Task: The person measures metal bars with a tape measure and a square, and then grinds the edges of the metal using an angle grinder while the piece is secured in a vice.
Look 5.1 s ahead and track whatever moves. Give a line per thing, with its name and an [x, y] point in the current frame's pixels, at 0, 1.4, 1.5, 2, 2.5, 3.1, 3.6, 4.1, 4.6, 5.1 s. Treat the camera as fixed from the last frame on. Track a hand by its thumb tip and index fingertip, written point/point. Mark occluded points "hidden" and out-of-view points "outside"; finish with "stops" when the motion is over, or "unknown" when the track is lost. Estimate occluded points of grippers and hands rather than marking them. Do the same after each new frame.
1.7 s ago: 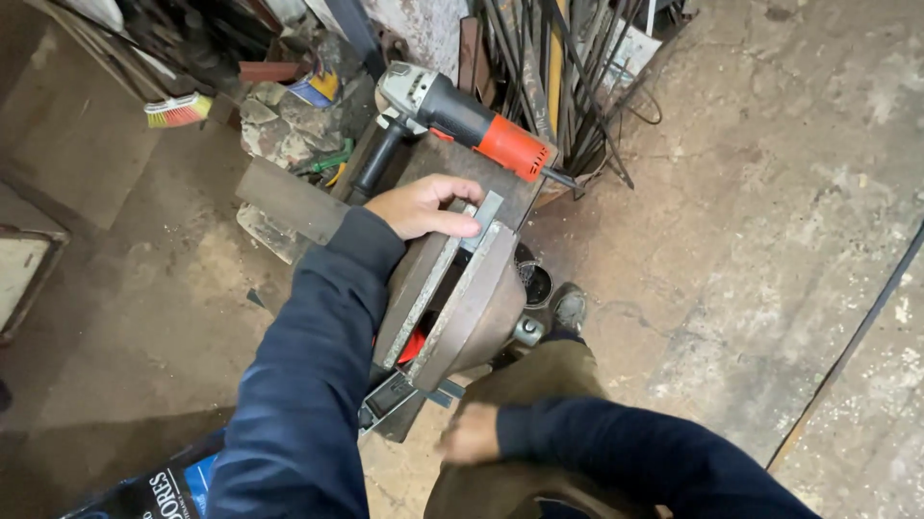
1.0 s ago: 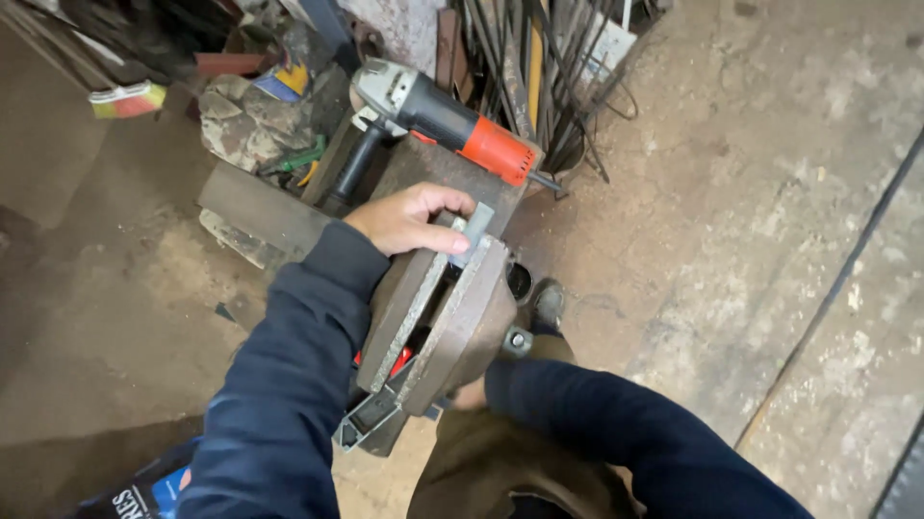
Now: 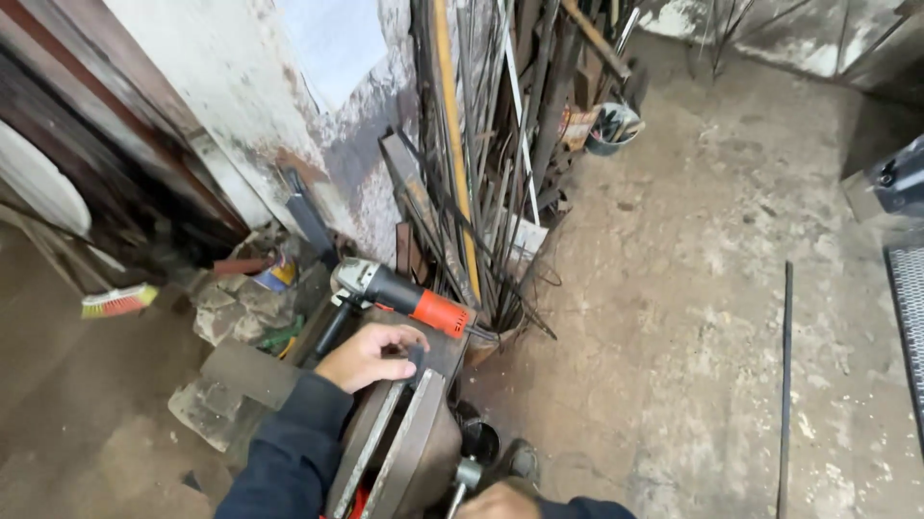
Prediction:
short flat metal piece: [413, 363] [281, 504] [271, 514] [277, 505] stops
steel vise handle: [459, 495] [429, 509] [429, 509] [429, 509] [429, 509] [429, 509] [429, 509] [429, 509] [429, 509] hidden
left hand: [411, 371]/[423, 356] outside outside outside outside outside outside outside outside outside
right hand: outside outside outside outside outside outside outside outside [620, 513]/outside [545, 506]/[535, 495]

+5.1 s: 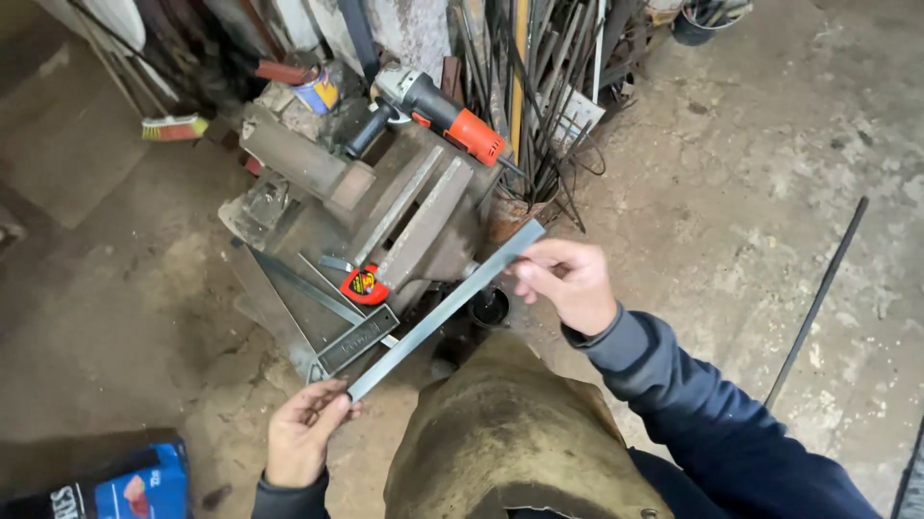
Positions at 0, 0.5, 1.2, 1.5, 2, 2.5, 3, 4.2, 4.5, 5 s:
steel vise handle: hidden hidden [487, 286] [484, 289] [434, 352] [520, 188] [521, 210] [486, 250] stops
long flat metal bar: [446, 310] [458, 259] [465, 137] [469, 139] [467, 139] [469, 134] [462, 139] stops
thin metal scriber: [328, 283] [328, 283] [328, 283] [328, 283] [328, 283] [328, 283] [328, 283] [328, 283] [328, 283] [281, 271]
left hand: [343, 405]/[344, 385] [423, 293]/[428, 267] [472, 121]/[474, 124] [477, 122]/[482, 122] [473, 119]/[478, 121] [474, 111]/[479, 114] [400, 96]/[377, 66] unknown
right hand: [521, 267]/[515, 259] [516, 204]/[517, 212] [496, 301]/[500, 267] [476, 304]/[479, 277] [454, 345]/[438, 342] [531, 200]/[523, 167] [504, 205]/[526, 203] [409, 377]/[401, 334] [365, 407]/[347, 373] [305, 287]/[309, 282]

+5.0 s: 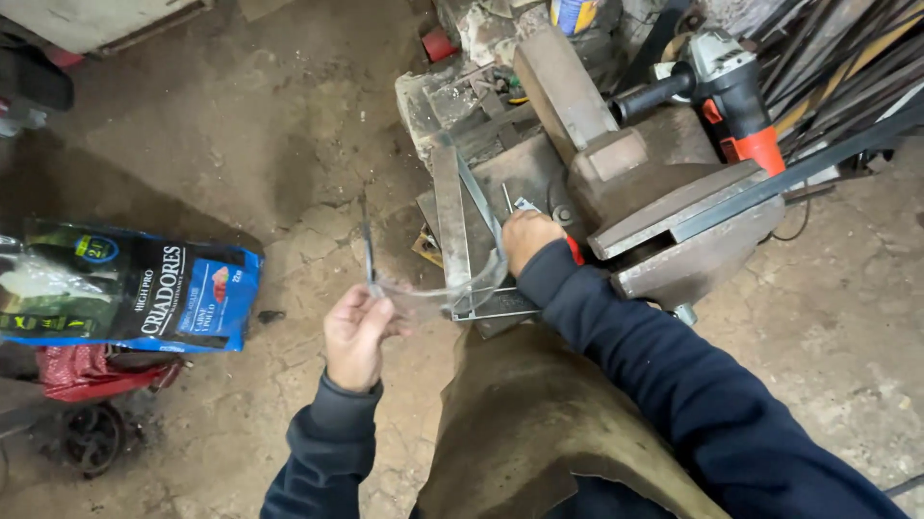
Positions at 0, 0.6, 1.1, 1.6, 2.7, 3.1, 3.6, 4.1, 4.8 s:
red tape measure: [573, 249] [573, 249] [565, 261] [637, 380] [742, 419] [765, 349] [703, 261] [720, 255] [720, 234]
thin metal scriber: [508, 199] [540, 231] [569, 261] [694, 406] [922, 384] outside outside outside [912, 277]
clear safety glasses: [437, 296] [455, 285] [462, 283] [521, 241] stops
left hand: [388, 304]/[392, 289] [411, 265]/[415, 268] [423, 253]/[429, 258] [491, 285]/[473, 274] [809, 475]/[777, 389] [823, 379]/[814, 311] [781, 263]/[756, 211] [789, 262]/[764, 221] [757, 271]/[784, 226]
right hand: [520, 227]/[526, 224] [568, 297]/[569, 269] [583, 267]/[585, 235] [634, 404]/[671, 357] [805, 414]/[782, 379] [887, 306]/[903, 296] outside outside [854, 316]/[833, 339]

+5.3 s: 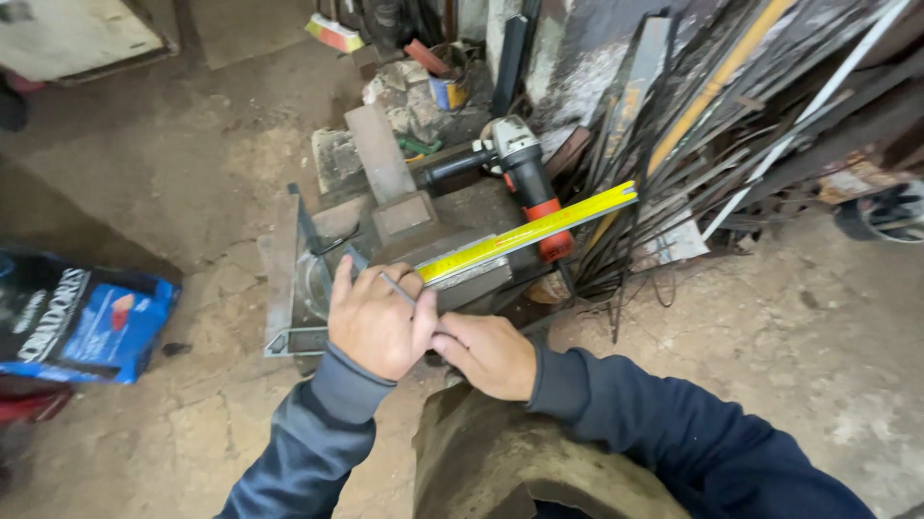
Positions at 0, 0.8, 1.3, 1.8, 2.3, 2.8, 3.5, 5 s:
red tape measure: [409, 283] [438, 298] [442, 294] [438, 290] [440, 319] [459, 316] [465, 309] [456, 320]
thin metal scriber: [407, 296] [425, 317] [432, 318] [439, 320] [526, 383] [545, 334] [588, 310] [630, 308]
left hand: [437, 301]/[422, 287] [428, 300]/[430, 300] [428, 296]/[434, 300] [440, 300]/[441, 297] [513, 365]/[538, 373] [595, 302]/[597, 310] [610, 271]/[608, 254] [628, 250]/[624, 239]
right hand: [437, 347]/[433, 337] [634, 207]/[604, 215] [613, 217]/[586, 243] [614, 217]/[582, 245] [613, 218]/[579, 245] [615, 224]/[588, 246] [619, 225]/[589, 244] [618, 229]/[581, 248]

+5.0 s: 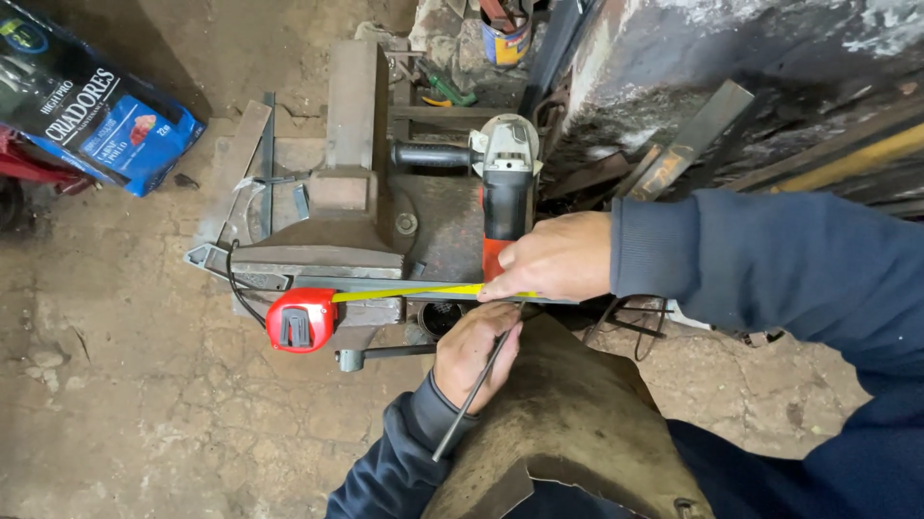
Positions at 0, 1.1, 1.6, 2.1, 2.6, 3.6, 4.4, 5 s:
thin metal scriber: [475, 389] [478, 380] [480, 393] [483, 391] [476, 392] [401, 378] [405, 373] [417, 377]
left hand: [517, 326]/[510, 316] [512, 332]/[505, 323] [519, 326]/[514, 316] [520, 324]/[515, 312] [513, 341]/[506, 333] [445, 322]/[439, 313] stops
right hand: [527, 296]/[482, 296] [522, 296]/[480, 299] [520, 294]/[483, 299] [518, 294]/[481, 299] [514, 293]/[473, 298] [493, 280]/[430, 288] [488, 279]/[429, 287] [481, 279]/[430, 287]

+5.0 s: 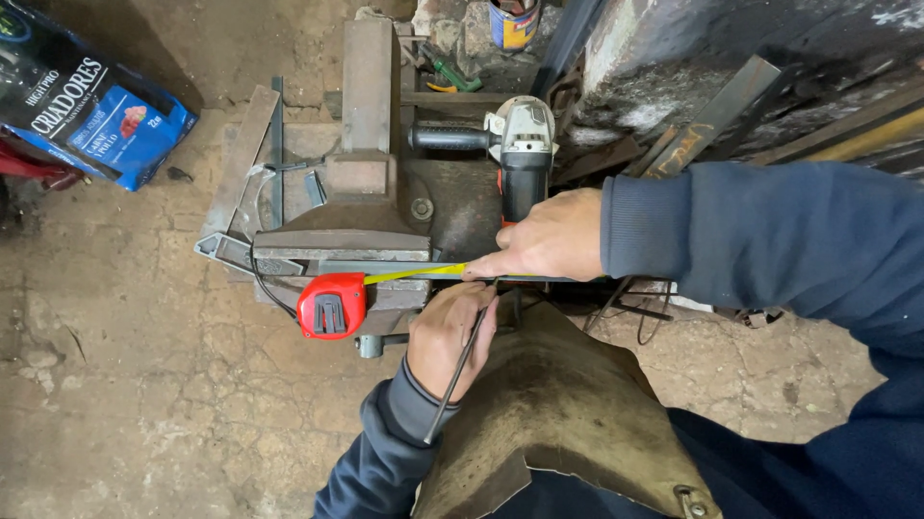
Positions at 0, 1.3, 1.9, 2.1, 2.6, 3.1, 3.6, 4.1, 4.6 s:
red tape measure: [331, 306] [330, 307] [332, 297] [331, 301] [217, 288] [223, 276] [224, 280] [213, 293] [228, 290]
thin metal scriber: [461, 365] [455, 367] [351, 337] [332, 335] [212, 305] [220, 286] [223, 290] [297, 377] [381, 374]
left hand: [492, 304]/[485, 294] [492, 305]/[486, 292] [398, 315]/[334, 309] [362, 303]/[316, 309] [248, 281]/[188, 277] [254, 278]/[195, 261] [261, 290]/[198, 270] [348, 351]/[369, 336] [424, 321]/[420, 311]
right hand: [520, 265]/[466, 274] [524, 266]/[466, 274] [525, 259]/[453, 272] [524, 257]/[456, 270] [514, 272]/[444, 270] [438, 260]/[384, 275] [434, 262]/[370, 279] [436, 256]/[374, 279] [462, 272]/[380, 282]

